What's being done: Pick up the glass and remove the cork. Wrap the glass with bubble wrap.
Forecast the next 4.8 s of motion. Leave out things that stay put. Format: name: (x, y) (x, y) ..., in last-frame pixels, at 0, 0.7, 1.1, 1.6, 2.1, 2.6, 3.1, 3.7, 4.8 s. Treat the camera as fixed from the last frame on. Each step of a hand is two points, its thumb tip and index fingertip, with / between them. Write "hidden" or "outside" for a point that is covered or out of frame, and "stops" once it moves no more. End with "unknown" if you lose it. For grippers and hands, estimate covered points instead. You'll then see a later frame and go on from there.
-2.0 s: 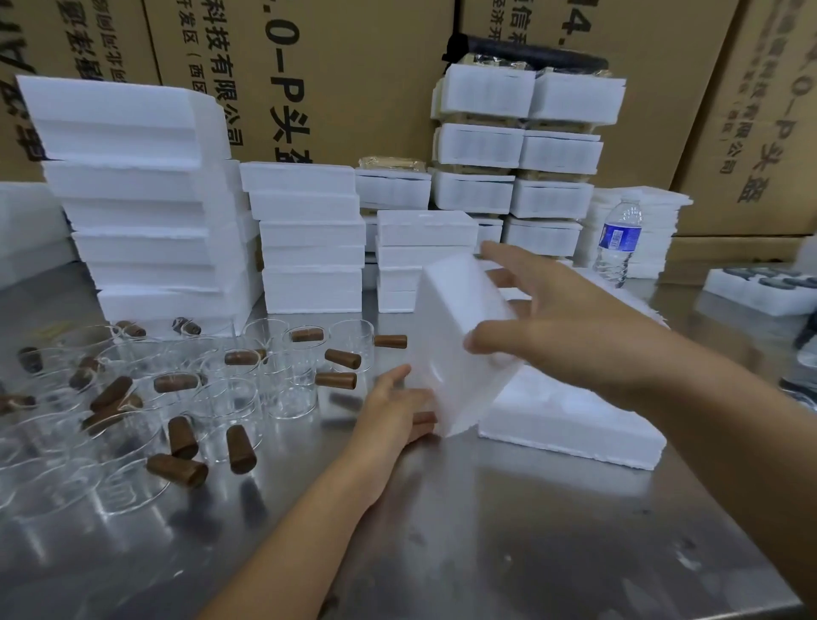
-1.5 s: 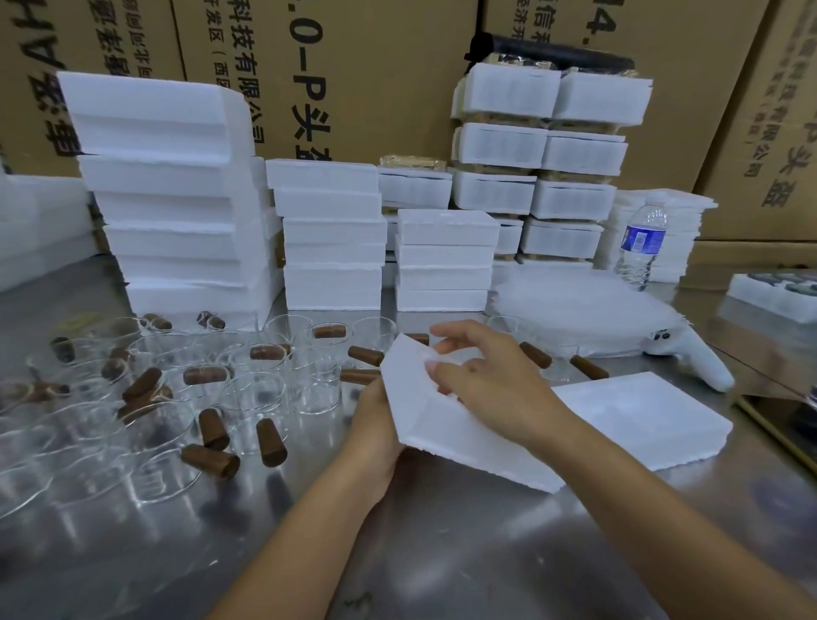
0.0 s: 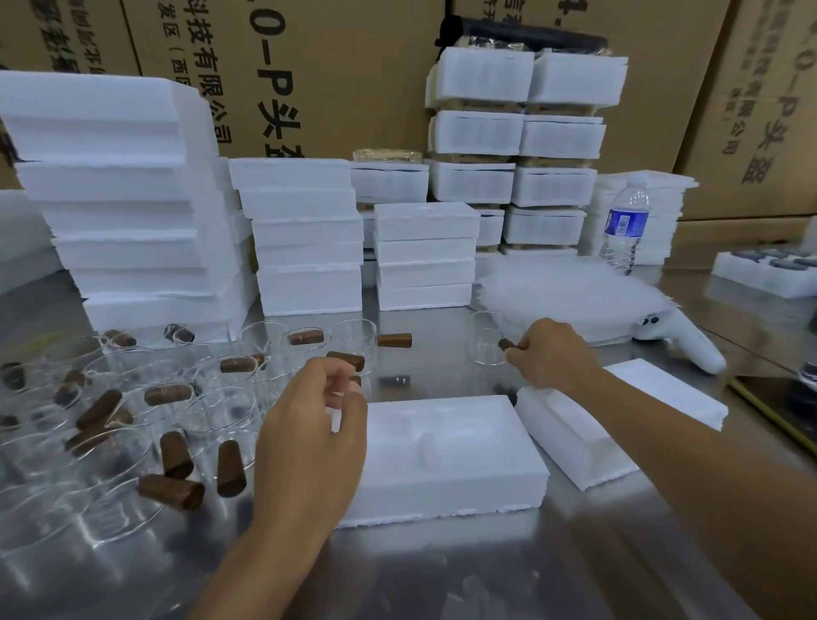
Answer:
glass cup with wooden handle: (489, 339) (455, 300) (415, 301) (403, 300) (344, 276) (395, 295) (459, 316) (524, 282) (504, 308)
bubble wrap bag: hidden hidden hidden (534, 297) (430, 341) (437, 399) (437, 399) (407, 390) (417, 348)
left hand: (351, 380)/(360, 371) (427, 311)/(433, 310) (392, 305)/(410, 305) (385, 304)/(392, 301) (320, 273)/(346, 268) (400, 301)/(383, 285) (481, 333)/(423, 297) (472, 379)/(455, 398) (431, 304)/(432, 317)
right hand: (504, 340)/(531, 361) (493, 316)/(475, 336) (527, 266)/(524, 255) (549, 285)/(548, 289) (418, 392)/(422, 400) (462, 323)/(474, 284) (489, 332)/(473, 330) (544, 309)/(530, 320) (522, 325)/(523, 354)

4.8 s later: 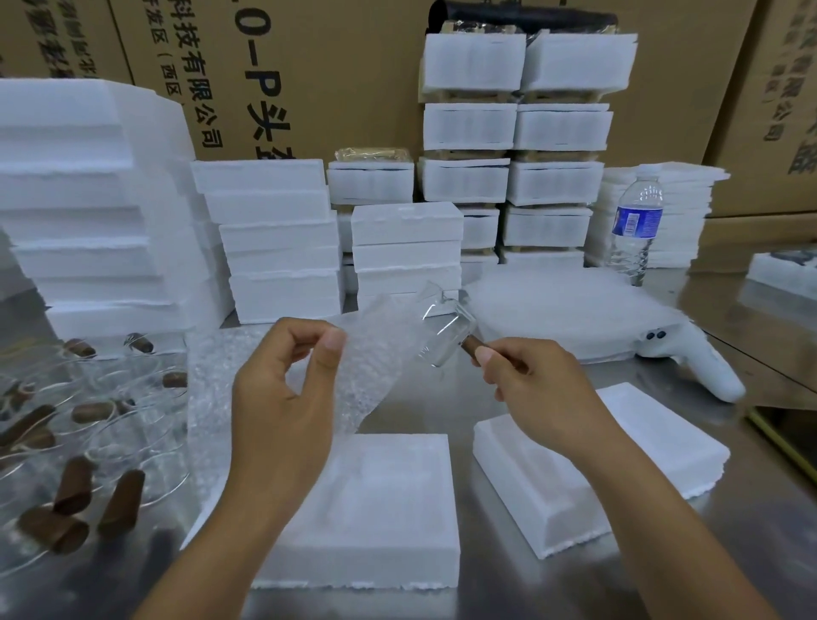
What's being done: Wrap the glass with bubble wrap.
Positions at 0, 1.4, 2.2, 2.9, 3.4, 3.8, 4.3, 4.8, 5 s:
glass cup with wooden handle: (443, 326) (428, 321) (430, 366) (424, 324) (391, 333) (356, 313) (294, 344) (268, 328) (264, 328)
bubble wrap bag: (313, 377) (303, 413) (326, 357) (430, 331) (430, 339) (400, 319) (316, 319) (272, 243) (262, 231)
left hand: (344, 322)/(346, 338) (379, 376)/(377, 391) (427, 381)/(437, 376) (367, 208)/(294, 149) (391, 311)/(398, 302) (346, 276)/(374, 285) (258, 299)/(296, 298) (219, 315)/(285, 291) (228, 300)/(275, 290)
right hand: (480, 343)/(482, 377) (471, 346)/(456, 373) (431, 383)/(453, 423) (441, 391)/(464, 429) (457, 408)/(472, 414) (490, 301)/(447, 322) (372, 285)/(373, 301) (338, 109)/(334, 140) (330, 130)/(338, 143)

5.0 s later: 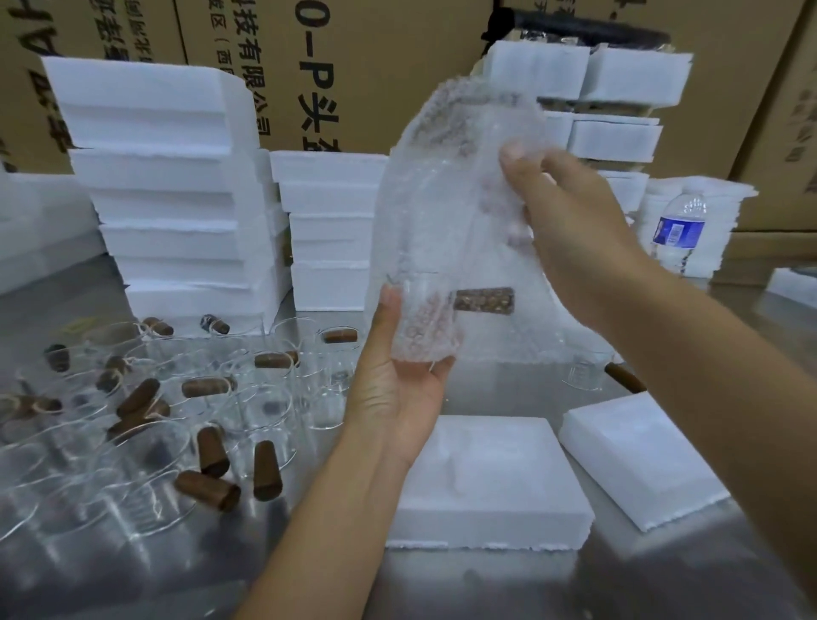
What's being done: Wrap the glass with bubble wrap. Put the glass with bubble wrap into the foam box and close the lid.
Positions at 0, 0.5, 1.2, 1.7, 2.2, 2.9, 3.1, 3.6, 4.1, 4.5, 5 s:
glass cup with wooden handle: (424, 316) (435, 320) (503, 352) (489, 365) (492, 385) (510, 400) (509, 395) (501, 384) (490, 365) (496, 367) (610, 332)
bubble wrap bag: (462, 230) (474, 252) (539, 283) (529, 302) (503, 349) (523, 381) (512, 382) (501, 382) (505, 363) (504, 367) (613, 332)
left hand: (407, 289)/(424, 282) (405, 288)/(415, 281) (503, 357)/(473, 302) (480, 354)/(477, 308) (505, 383)/(490, 350) (528, 407)/(520, 371) (527, 404)/(500, 349) (525, 397)/(497, 320) (492, 355)/(472, 325) (498, 356)/(469, 298) (557, 381)/(534, 316)
right hand: (499, 141)/(486, 151) (492, 281)/(465, 321) (540, 297)/(528, 352) (545, 301)/(532, 331) (499, 333)/(496, 340) (515, 331)/(532, 306) (499, 332)/(498, 325) (540, 352)/(480, 385) (554, 308)/(520, 323) (538, 318)/(524, 347) (664, 288)/(645, 305)

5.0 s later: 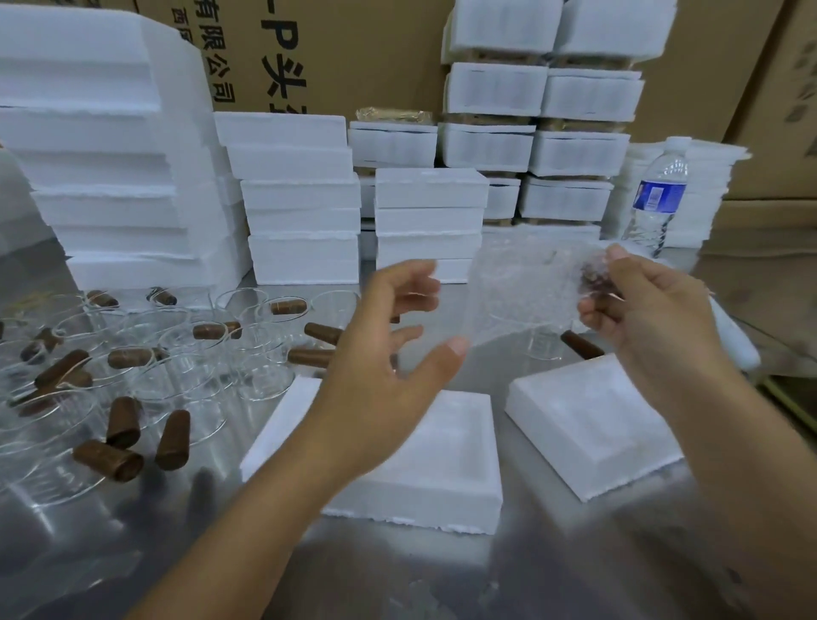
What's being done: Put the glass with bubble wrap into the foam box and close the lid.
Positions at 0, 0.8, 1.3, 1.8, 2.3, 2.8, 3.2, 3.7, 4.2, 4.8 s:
white foam box lid: (402, 458) (402, 458) (402, 458) (402, 458) (363, 439) (373, 160) (512, 208) (594, 341) (605, 363) (596, 361)
white foam box base: (600, 422) (623, 438) (626, 439) (610, 441) (648, 443) (648, 443) (648, 443) (648, 443) (630, 462) (620, 455)
glass cup with wooden handle: (530, 286) (569, 364) (560, 387) (554, 387) (548, 389) (560, 397) (572, 405) hidden hidden hidden
bubble wrap bag: (534, 286) (573, 365) (562, 388) (558, 387) (552, 385) (562, 395) (572, 405) hidden hidden hidden
left hand: (467, 339)/(445, 269) (553, 445)/(557, 426) (552, 447)/(541, 431) (544, 439)/(546, 368) (440, 529)/(424, 445) (401, 387)/(360, 298) (506, 332)/(444, 262) (450, 377)/(484, 319) (494, 349)/(517, 370) (507, 331)/(480, 304)
right hand: (606, 243)/(584, 261) (610, 318)/(600, 336) (594, 353)/(592, 375) (586, 368)/(601, 380) (505, 395)/(489, 398) (514, 330)/(502, 326) (671, 274)/(622, 313) (718, 348)/(711, 403) (726, 353)/(711, 424) (717, 359)/(704, 346)

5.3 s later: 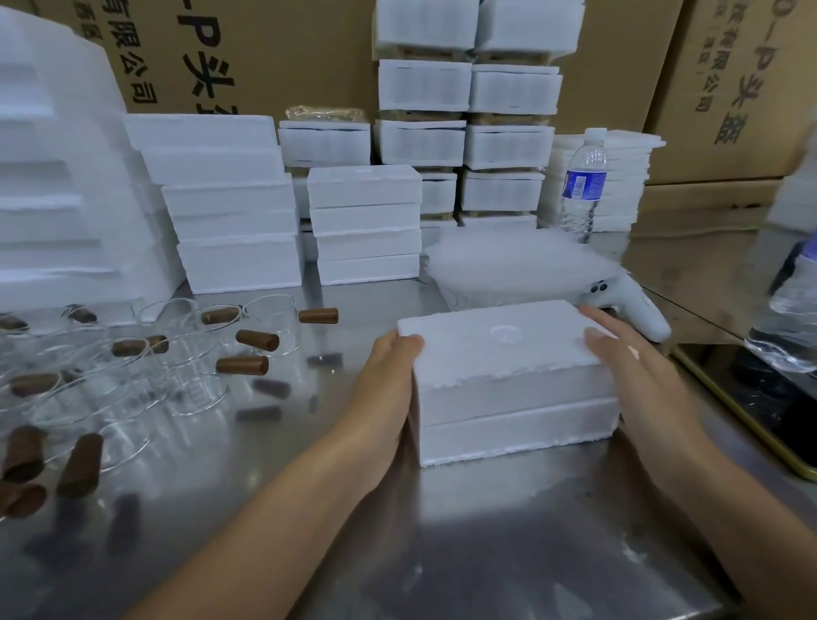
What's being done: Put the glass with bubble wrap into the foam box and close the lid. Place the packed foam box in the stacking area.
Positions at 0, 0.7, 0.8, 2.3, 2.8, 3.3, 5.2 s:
white foam box lid: (513, 355) (490, 346) (476, 342) hidden hidden hidden (355, 123)
white foam box base: (516, 426) (487, 431) (471, 421) hidden hidden hidden (359, 158)
left hand: (417, 341)/(427, 337) (421, 335)/(409, 340) (408, 332)/(415, 332) unknown
right hand: (584, 330)/(569, 303) (565, 352)/(544, 317) (551, 332)/(539, 290) unknown

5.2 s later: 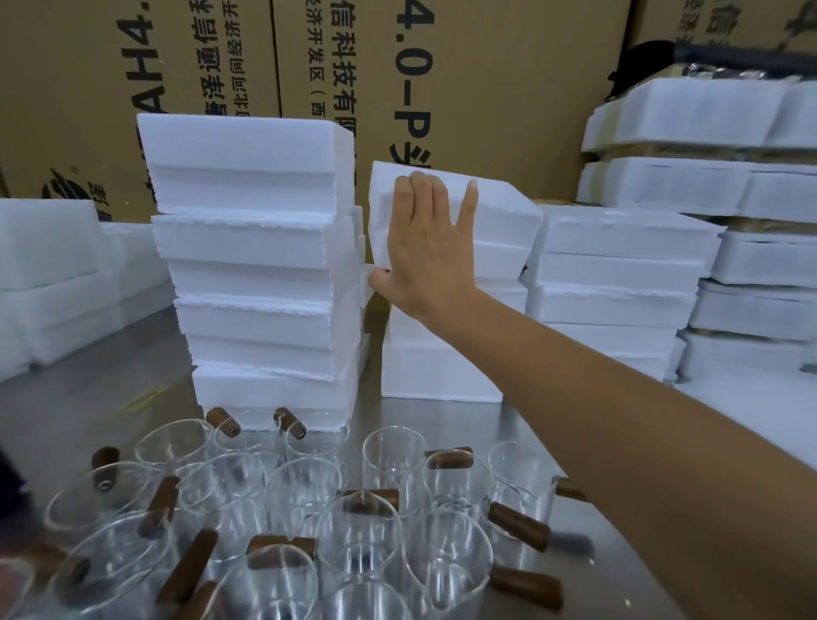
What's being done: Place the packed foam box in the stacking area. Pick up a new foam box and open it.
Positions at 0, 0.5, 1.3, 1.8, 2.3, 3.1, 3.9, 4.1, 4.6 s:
glass cup with wooden handle: outside outside outside outside outside outside outside outside (775, 521)

